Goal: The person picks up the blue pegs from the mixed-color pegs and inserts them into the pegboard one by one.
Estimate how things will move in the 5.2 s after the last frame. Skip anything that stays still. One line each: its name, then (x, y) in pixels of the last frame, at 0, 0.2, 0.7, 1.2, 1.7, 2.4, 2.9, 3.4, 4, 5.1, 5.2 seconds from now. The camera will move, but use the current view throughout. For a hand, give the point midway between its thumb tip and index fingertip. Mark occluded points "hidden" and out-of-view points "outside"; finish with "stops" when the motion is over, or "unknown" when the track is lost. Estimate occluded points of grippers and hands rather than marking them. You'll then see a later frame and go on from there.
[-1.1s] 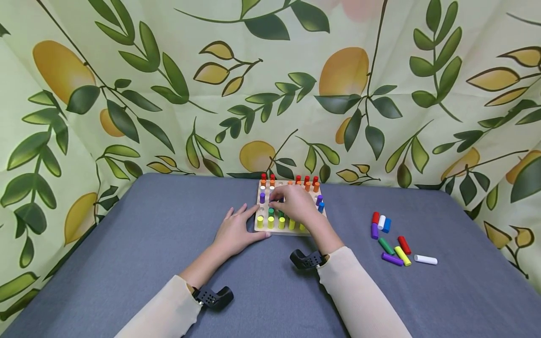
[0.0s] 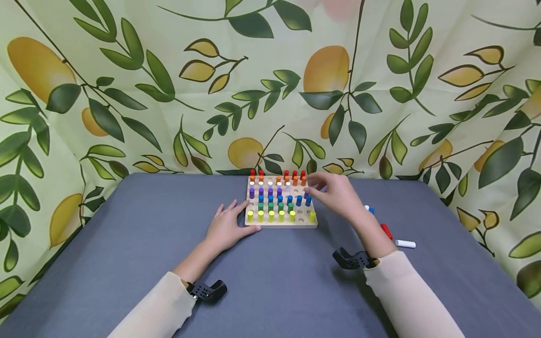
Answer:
blue cylindrical peg: (372, 210) (372, 210) (372, 210) (370, 214) (359, 213) (341, 211) (320, 198) (287, 183) (252, 175) (249, 191) (248, 193)
right hand: (309, 187) (337, 188) (372, 206) (372, 216) (370, 210) (339, 202) (322, 189) (289, 180) (255, 175) (250, 190) (250, 191)

